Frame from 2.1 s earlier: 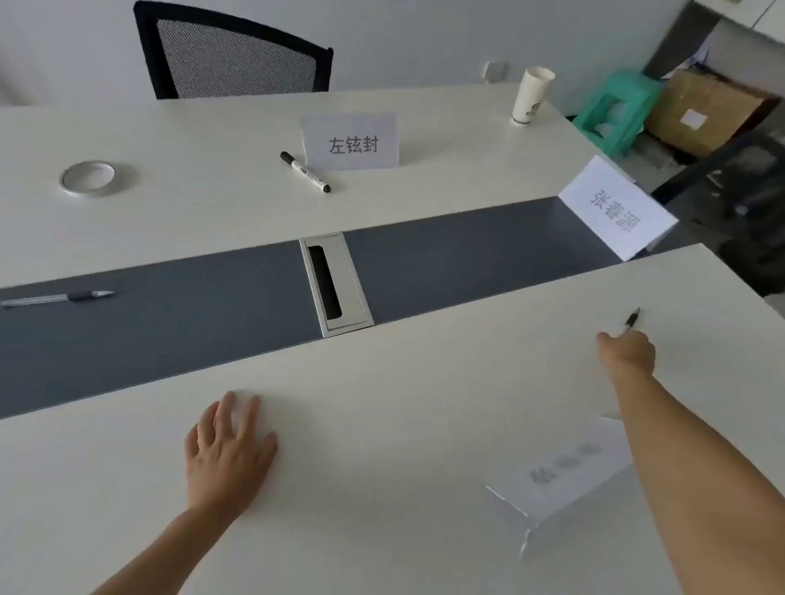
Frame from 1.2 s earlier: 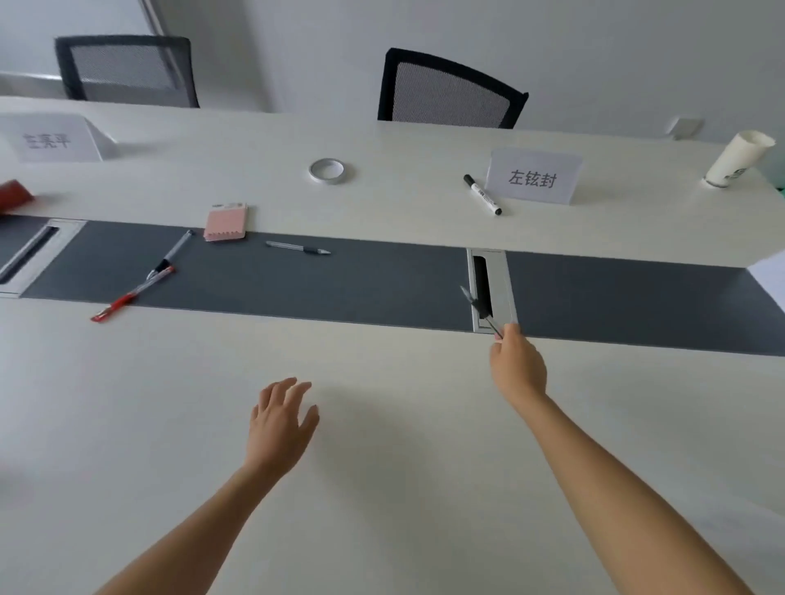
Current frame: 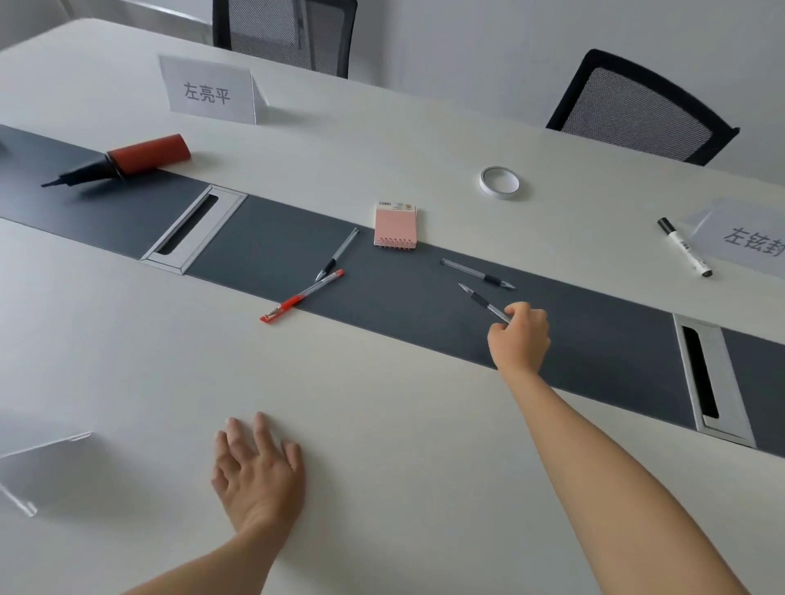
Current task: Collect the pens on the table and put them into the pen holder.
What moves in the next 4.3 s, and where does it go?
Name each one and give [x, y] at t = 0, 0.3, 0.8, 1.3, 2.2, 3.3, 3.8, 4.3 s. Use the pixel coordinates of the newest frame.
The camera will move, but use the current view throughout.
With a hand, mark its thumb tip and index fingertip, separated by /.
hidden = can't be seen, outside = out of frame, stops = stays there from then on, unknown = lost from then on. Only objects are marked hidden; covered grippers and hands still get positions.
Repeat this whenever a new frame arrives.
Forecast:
black gel pen: [489, 307] [468, 283] [469, 298] [455, 371] [452, 376] outside hidden hidden
black gel pen: [477, 274] [477, 274] [470, 290] [443, 369] [439, 365] outside hidden hidden
pair of pens, red and black: [319, 278] [319, 278] [319, 278] [319, 278] [342, 234] [325, 541] outside hidden
left hand: [282, 440]/[256, 413] [283, 439]/[254, 409] [285, 441]/[255, 412] [281, 434]/[262, 413] [333, 250]/[323, 246] outside outside unknown
right hand: [508, 327]/[510, 313] [488, 295]/[496, 276] [481, 309]/[496, 309] [460, 406]/[463, 397] [450, 403]/[454, 393] outside unknown

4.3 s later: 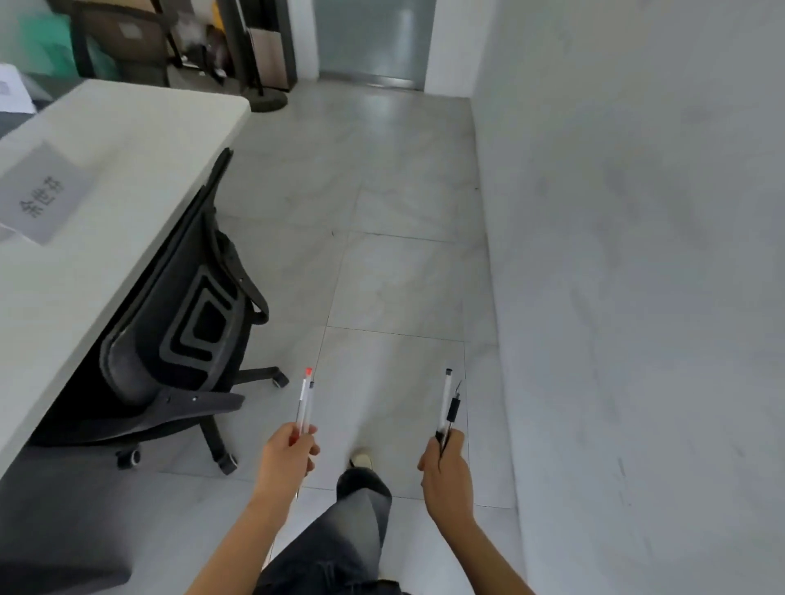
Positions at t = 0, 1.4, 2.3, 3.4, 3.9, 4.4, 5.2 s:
black gel pen: [450, 418] [476, 164] [376, 90] [275, 14] [242, 6] outside outside
black gel pen: [444, 406] [466, 170] [371, 99] [272, 23] [240, 16] outside outside
pair of pens, red and black: [303, 406] [398, 176] [315, 105] [223, 20] [198, 18] [170, 1] outside
left hand: [306, 435]/[320, 431] [409, 181]/[413, 187] [325, 108]/[328, 107] [232, 24]/[235, 24] [206, 19]/[209, 19] outside/[180, 1] outside
right hand: [429, 440]/[431, 444] [472, 174]/[471, 174] [375, 96]/[376, 100] [276, 21]/[276, 21] [243, 12]/[243, 12] outside outside

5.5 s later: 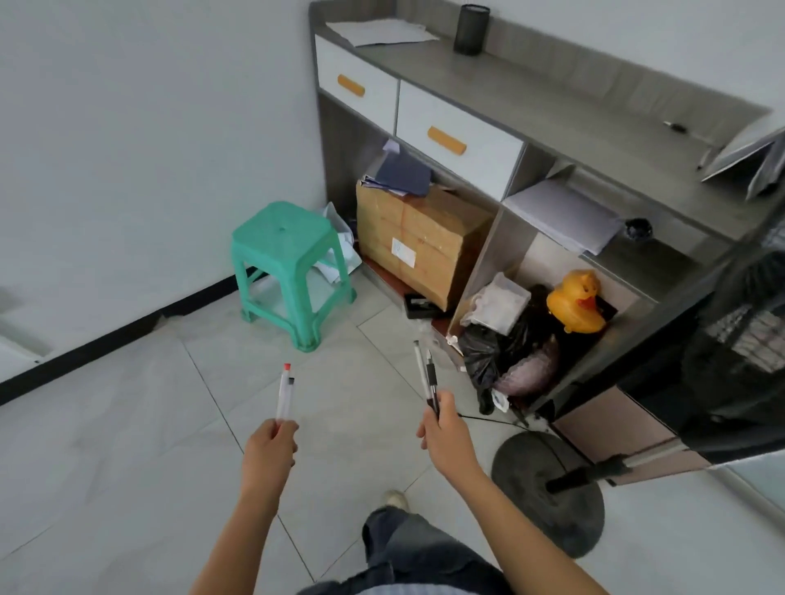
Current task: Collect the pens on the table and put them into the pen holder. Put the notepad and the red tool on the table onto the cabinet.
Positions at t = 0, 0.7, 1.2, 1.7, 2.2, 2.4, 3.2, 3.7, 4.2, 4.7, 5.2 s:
black gel pen: [433, 382] [420, 239] [447, 131] [507, 21] [525, 25] [527, 25] [504, 1] outside outside [476, 19] [476, 19]
black gel pen: [422, 372] [413, 237] [444, 127] [503, 19] [521, 25] [523, 26] [493, 12] [469, 26] stops
pair of pens, red and black: [285, 396] [319, 224] [346, 112] outside outside outside [471, 12] stops
left hand: [292, 426]/[298, 434] [322, 239]/[328, 246] [345, 126]/[346, 133] outside outside outside [433, 45]/[429, 46] [429, 33]/[431, 48] [430, 34]/[430, 48] [430, 30]/[432, 39] [353, 79]/[348, 83]
right hand: [425, 407]/[424, 406] [412, 236]/[410, 240] [429, 124]/[426, 124] [495, 25]/[494, 23] [514, 21]/[512, 26] [516, 19]/[515, 24] outside outside outside outside [387, 50]/[384, 53]

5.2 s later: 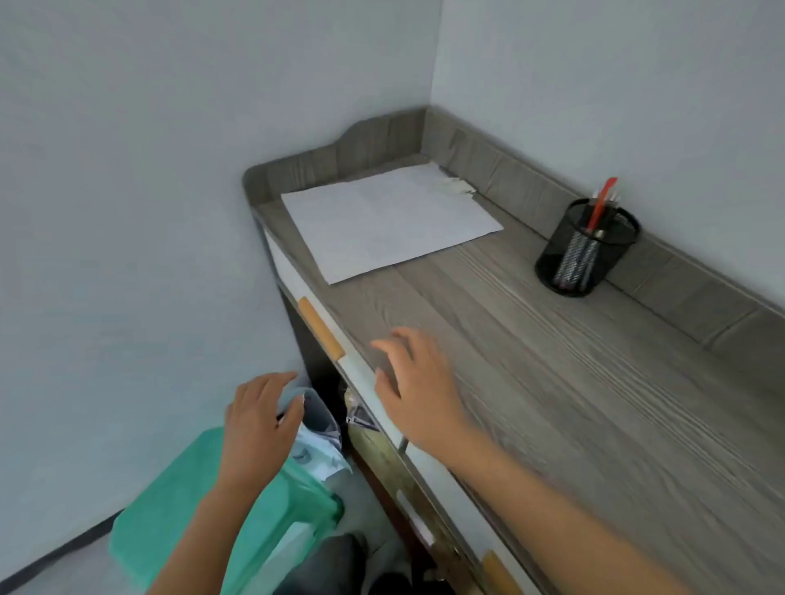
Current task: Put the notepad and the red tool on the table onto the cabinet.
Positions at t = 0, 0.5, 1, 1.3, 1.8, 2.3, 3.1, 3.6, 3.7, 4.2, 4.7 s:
left hand: [300, 394]/[295, 380] outside outside unknown
right hand: [378, 366]/[374, 345] outside/[130, 575] outside outside outside unknown

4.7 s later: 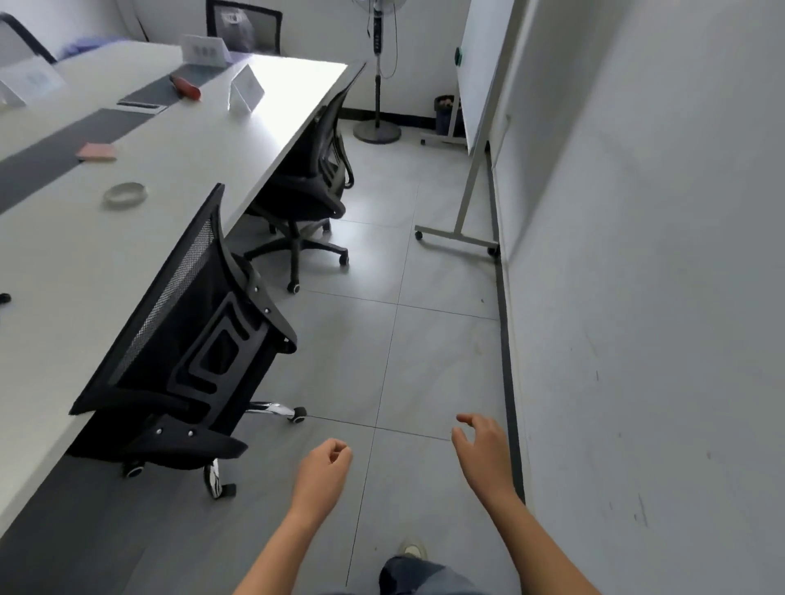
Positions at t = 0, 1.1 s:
left hand: [346, 450]/[355, 460] [358, 210]/[362, 208]
right hand: [455, 426]/[454, 414] [403, 213]/[401, 213]

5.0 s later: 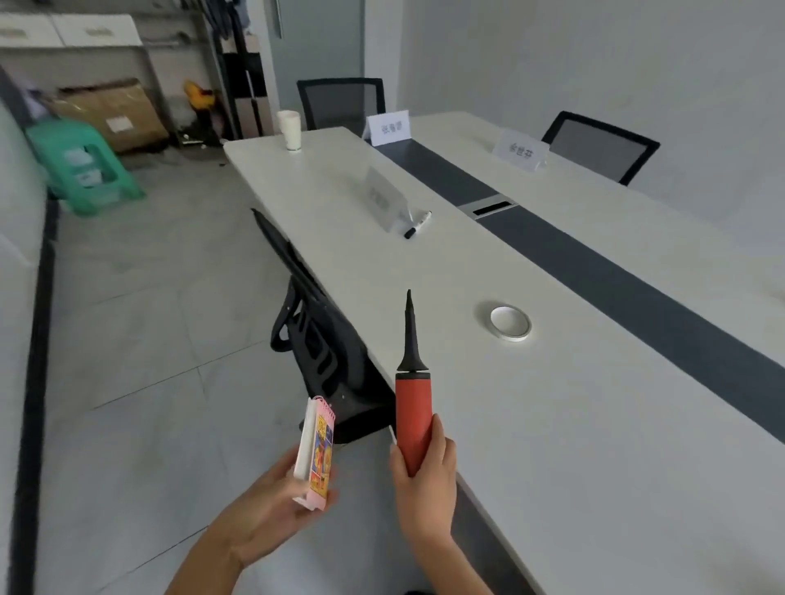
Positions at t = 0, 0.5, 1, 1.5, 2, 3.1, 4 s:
pink spiral notepad: [315, 453] outside outside outside outside outside [12, 92]
red hand pump with black nozzle: [413, 399] [130, 461] [31, 345] [28, 285] outside [58, 133] [65, 84]
left hand: [313, 520]/[332, 447] outside/[4, 563] outside outside outside outside [21, 93]/[7, 92]
right hand: [390, 445]/[432, 410] [114, 527]/[164, 463] [25, 386]/[66, 342] [23, 311]/[54, 286] outside/[8, 236] [50, 142]/[73, 138] [59, 90]/[77, 88]

